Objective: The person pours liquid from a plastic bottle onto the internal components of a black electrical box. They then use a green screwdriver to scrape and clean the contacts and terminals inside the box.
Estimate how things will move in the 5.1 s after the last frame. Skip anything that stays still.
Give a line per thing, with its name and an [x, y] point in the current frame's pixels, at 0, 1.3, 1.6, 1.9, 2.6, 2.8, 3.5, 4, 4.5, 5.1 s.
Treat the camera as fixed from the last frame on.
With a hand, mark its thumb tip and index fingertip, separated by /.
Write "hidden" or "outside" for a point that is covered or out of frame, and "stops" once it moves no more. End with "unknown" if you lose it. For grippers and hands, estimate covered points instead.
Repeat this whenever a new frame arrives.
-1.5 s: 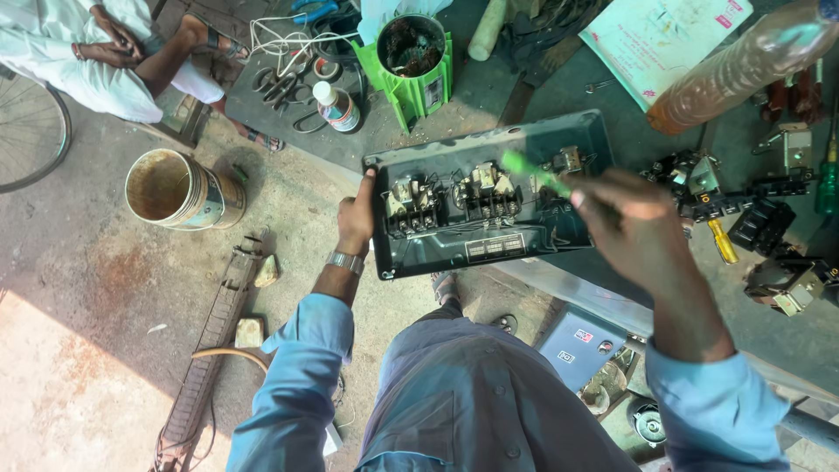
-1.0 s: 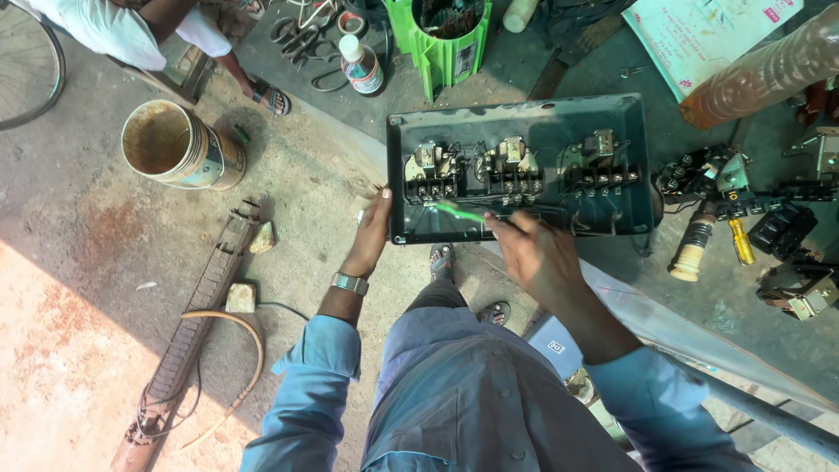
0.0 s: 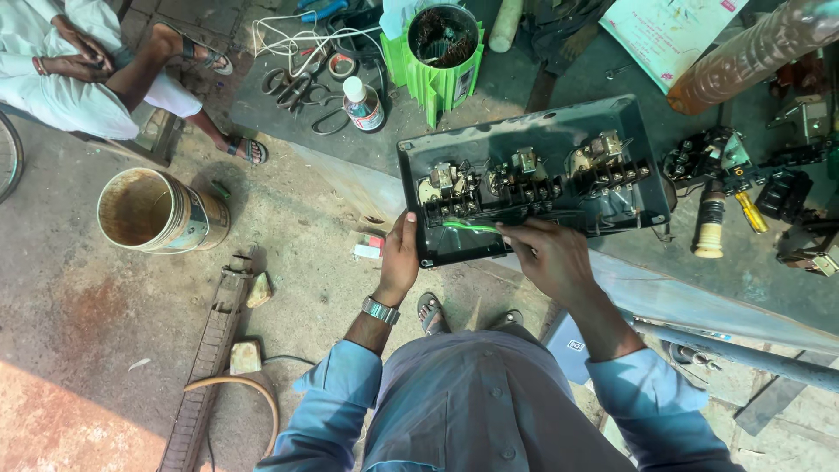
green toothbrush: [480, 228] [562, 229] [521, 229] [514, 230] [514, 229] [459, 236] [596, 205] [580, 204] [629, 203] [599, 231]
left hand: [410, 209]/[420, 200] [411, 215]/[414, 204] [410, 217]/[415, 208] [411, 219]/[418, 211] [411, 218]/[417, 208] [418, 216]/[422, 206] [413, 203]/[412, 208] [416, 202]/[414, 207] [416, 196]/[413, 211] [407, 216]/[410, 226]
right hand: [513, 237]/[501, 223] [586, 234]/[578, 237] [544, 238]/[536, 235] [537, 242]/[533, 238] [524, 234]/[525, 233] [480, 242]/[479, 237] [630, 210]/[617, 208] [605, 200]/[608, 195] [653, 215]/[658, 206] [622, 270]/[615, 250]

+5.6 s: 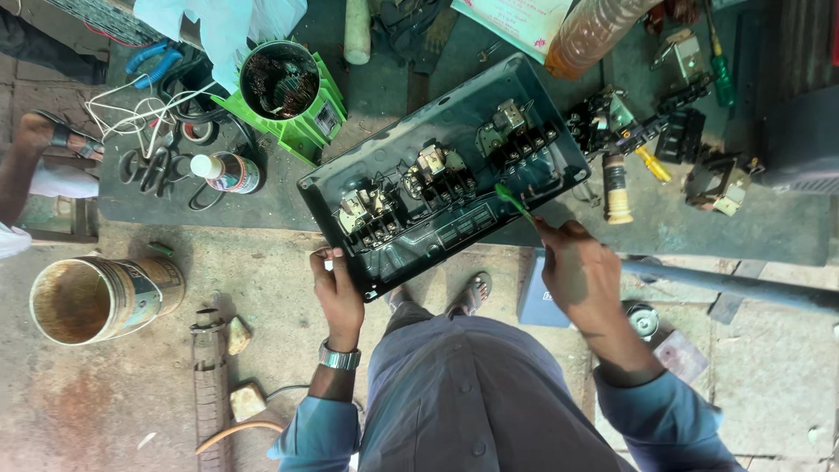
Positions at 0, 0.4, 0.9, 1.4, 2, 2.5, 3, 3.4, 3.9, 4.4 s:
black electrical box with contactors: [442, 176] [445, 180] [425, 173] [423, 165] [412, 174] stops
green toothbrush: [520, 208] [562, 223] [495, 156] [528, 168] [500, 172] [487, 148] [505, 175] [452, 158] [449, 177] [450, 173]
left hand: [335, 250]/[338, 255] [342, 244]/[355, 266] [389, 291]/[401, 304] [416, 262]/[408, 264] [463, 122]/[468, 106] [454, 117]/[466, 94] [477, 140]/[478, 132] [444, 127]/[445, 122] [445, 131]/[450, 117] [440, 136]/[450, 121]
right hand: [550, 243]/[531, 225] [545, 239]/[548, 244] [495, 180]/[508, 183] [549, 202]/[546, 180] [506, 223]/[514, 186] [484, 211]/[494, 174] [513, 220]/[519, 191] [448, 217]/[456, 171] [450, 198]/[434, 196] [444, 194]/[438, 194]

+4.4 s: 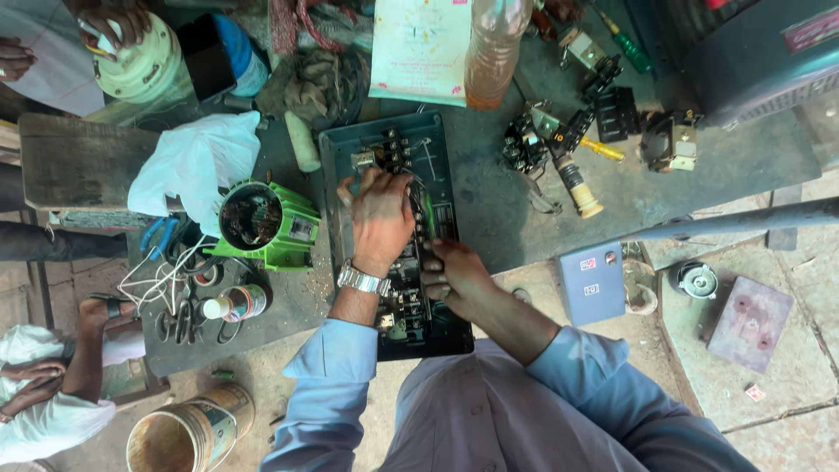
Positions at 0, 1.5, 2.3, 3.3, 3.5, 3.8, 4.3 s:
green toothbrush: [431, 220] [449, 163] [434, 190] [447, 217] [423, 203] [424, 203] [445, 227]
left hand: [407, 193]/[411, 178] [426, 157]/[423, 140] [410, 163]/[409, 153] [415, 170]/[412, 162] [410, 172]/[408, 174] [413, 177]/[409, 172] [406, 177]/[404, 160]
right hand: [433, 240]/[428, 243] [452, 192]/[447, 176] [437, 219]/[431, 208] [465, 233]/[454, 207] [435, 239]/[432, 219] [427, 245]/[432, 222] [443, 256]/[446, 242]

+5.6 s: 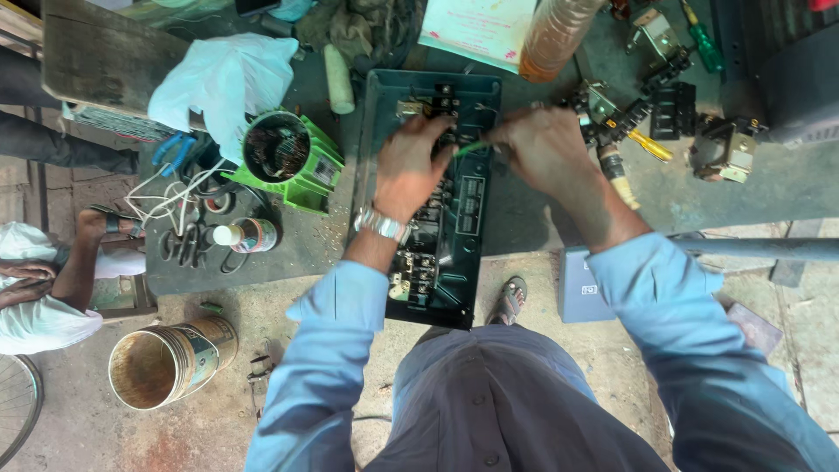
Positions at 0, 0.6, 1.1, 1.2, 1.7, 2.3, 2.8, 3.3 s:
green toothbrush: [473, 147] [458, 154] [443, 150] [446, 149] [454, 155] [464, 167] [461, 194] [462, 158]
left hand: [453, 137]/[451, 113] [432, 135]/[439, 124] [427, 131]/[434, 122] [428, 133]/[435, 124] [427, 155]/[426, 148] [421, 166]/[420, 163] [420, 163]/[417, 163] [419, 159]/[417, 151]
right hand: [508, 149]/[484, 143] [497, 156]/[478, 149] [489, 156]/[468, 146] [491, 156]/[467, 149] [489, 178]/[474, 162] [487, 194]/[474, 176] [484, 221]/[472, 198] [484, 207]/[479, 190]

